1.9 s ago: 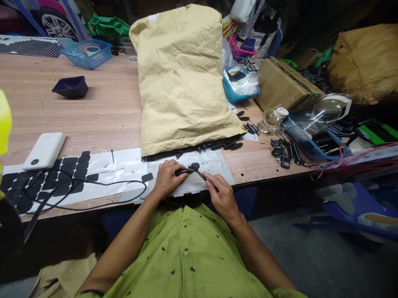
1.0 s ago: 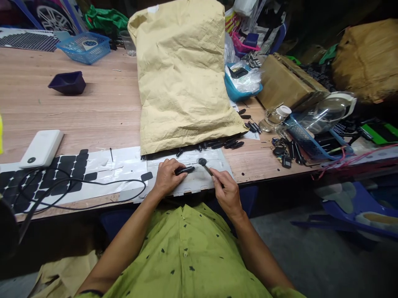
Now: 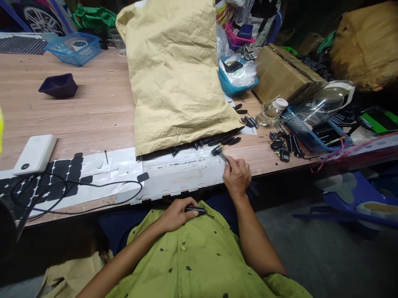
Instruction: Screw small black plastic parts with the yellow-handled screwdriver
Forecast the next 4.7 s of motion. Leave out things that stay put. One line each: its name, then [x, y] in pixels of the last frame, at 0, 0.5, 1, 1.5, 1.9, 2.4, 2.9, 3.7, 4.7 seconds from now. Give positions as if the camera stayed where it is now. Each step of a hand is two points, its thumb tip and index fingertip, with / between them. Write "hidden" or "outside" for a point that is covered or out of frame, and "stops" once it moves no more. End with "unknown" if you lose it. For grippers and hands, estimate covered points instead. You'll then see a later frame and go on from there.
small mallet with black and yellow head: [223, 157] [222, 157] [221, 157] [221, 157] [221, 157] [212, 161] [192, 170] [227, 156] [227, 155]
left hand: [197, 209]/[196, 209] [191, 204]/[189, 206] [178, 153]/[177, 150] [173, 150]/[172, 149] [178, 168]/[179, 165] [182, 168]/[182, 165] [181, 168]/[183, 165] [183, 167]/[184, 166] [184, 196]/[178, 208]
right hand: [228, 163]/[224, 157] [227, 164]/[223, 157] [226, 163]/[222, 156] [226, 163]/[222, 156] [226, 163]/[222, 157] [217, 168]/[210, 161] [201, 175]/[191, 168] [233, 163]/[228, 157] [230, 162]/[227, 155]

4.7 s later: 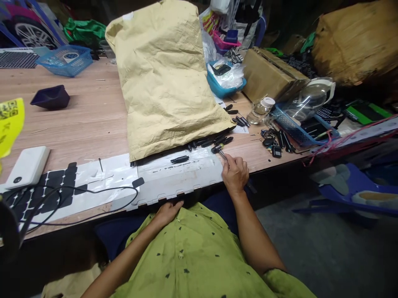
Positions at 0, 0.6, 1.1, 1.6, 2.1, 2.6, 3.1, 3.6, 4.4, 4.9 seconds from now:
small mallet with black and yellow head: [223, 156] [222, 154] [221, 157] [192, 173] [194, 171] [226, 155] stops
small black plastic part: [180, 159] [180, 158] [177, 171] [176, 171] [177, 170] [177, 169] [180, 176] hidden hidden hidden
left hand: [183, 199]/[177, 211] [180, 161]/[179, 156] [178, 173]/[179, 170] [179, 174]/[180, 170] unknown
right hand: [226, 162]/[223, 155] [226, 162]/[222, 155] [226, 162]/[222, 156] [199, 178]/[190, 171] [202, 177]/[193, 170] [231, 162]/[226, 156] stops

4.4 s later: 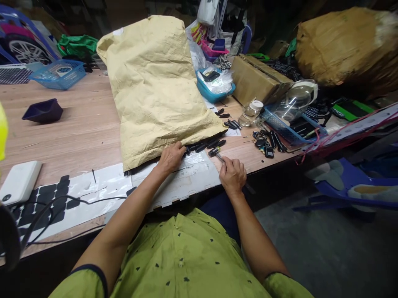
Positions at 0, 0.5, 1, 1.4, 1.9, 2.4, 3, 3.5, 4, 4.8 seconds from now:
small mallet with black and yellow head: [220, 158] [220, 158] [220, 161] [195, 176] [189, 178] [201, 169] [217, 161] stops
small black plastic part: hidden [179, 173] [178, 176] [178, 177] [177, 177] [178, 176] [177, 174] [196, 220] hidden hidden
left hand: [177, 153]/[184, 154] [181, 176]/[181, 174] [178, 179]/[177, 176] [176, 180]/[177, 177] [176, 179]/[176, 177] [177, 180]/[177, 177] [174, 173]/[176, 178] [193, 220]/[194, 220] unknown
right hand: [225, 164]/[221, 158] [225, 164]/[221, 158] [224, 166]/[220, 159] [201, 180]/[192, 173] [197, 183]/[187, 176] [209, 175]/[200, 168] [222, 167]/[217, 161] stops

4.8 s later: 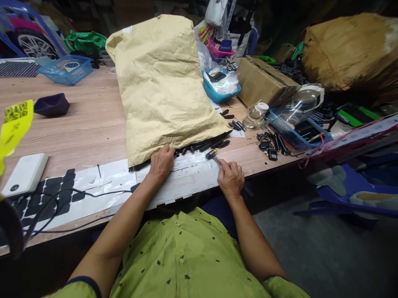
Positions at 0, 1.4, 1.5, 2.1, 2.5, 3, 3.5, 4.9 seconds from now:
small mallet with black and yellow head: [217, 161] [200, 174] [196, 175] [198, 178] [223, 161] stops
small black plastic part: hidden [183, 176] [182, 176] [181, 177] [181, 175] [193, 203] hidden hidden
left hand: [169, 156]/[173, 155] [180, 180]/[181, 177] [180, 180]/[181, 178] [180, 179]/[181, 178] [181, 177]/[182, 177] [192, 204]/[191, 209] [188, 208]/[185, 218] [183, 171]/[184, 160]
right hand: [223, 167]/[218, 160] [207, 180]/[198, 172] [204, 183]/[193, 174] [208, 183]/[197, 176] [229, 168]/[222, 161] stops

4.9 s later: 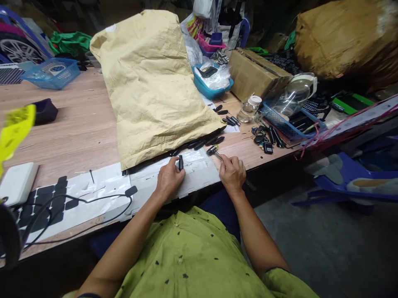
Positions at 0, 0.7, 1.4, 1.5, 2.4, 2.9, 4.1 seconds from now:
small mallet with black and yellow head: [219, 156] [219, 156] [213, 162] [203, 170] [196, 175] [223, 158] [221, 156]
small black plastic part: [180, 163] [180, 168] [179, 175] [180, 176] [179, 175] [180, 172] hidden
left hand: [180, 171]/[180, 159] [174, 173]/[179, 168] [179, 178]/[180, 176] [178, 179]/[181, 176] [178, 178]/[182, 175] [176, 171]/[177, 177] [182, 207]/[184, 211]
right hand: [223, 162]/[219, 155] [224, 162]/[220, 156] [218, 169]/[211, 160] [209, 175]/[201, 168] [204, 181]/[195, 174] [228, 163]/[223, 158] [226, 163]/[221, 156]

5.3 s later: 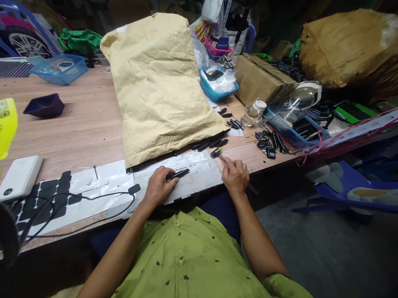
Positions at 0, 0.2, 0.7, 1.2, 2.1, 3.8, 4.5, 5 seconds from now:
small mallet with black and yellow head: [223, 159] [223, 159] [223, 159] [223, 161] [192, 177] [223, 159] [220, 157] [218, 158]
left hand: [174, 178]/[174, 175] [179, 178]/[178, 173] [179, 176]/[178, 171] [178, 178]/[178, 175] [179, 177]/[179, 176] [187, 200]/[184, 204] [202, 152]/[201, 150] [192, 155]/[191, 152]
right hand: [227, 166]/[223, 158] [227, 166]/[223, 158] [227, 166]/[223, 158] [227, 167]/[223, 159] [200, 183]/[190, 175] [227, 165]/[223, 158] [225, 164]/[220, 156] [223, 163]/[219, 157]

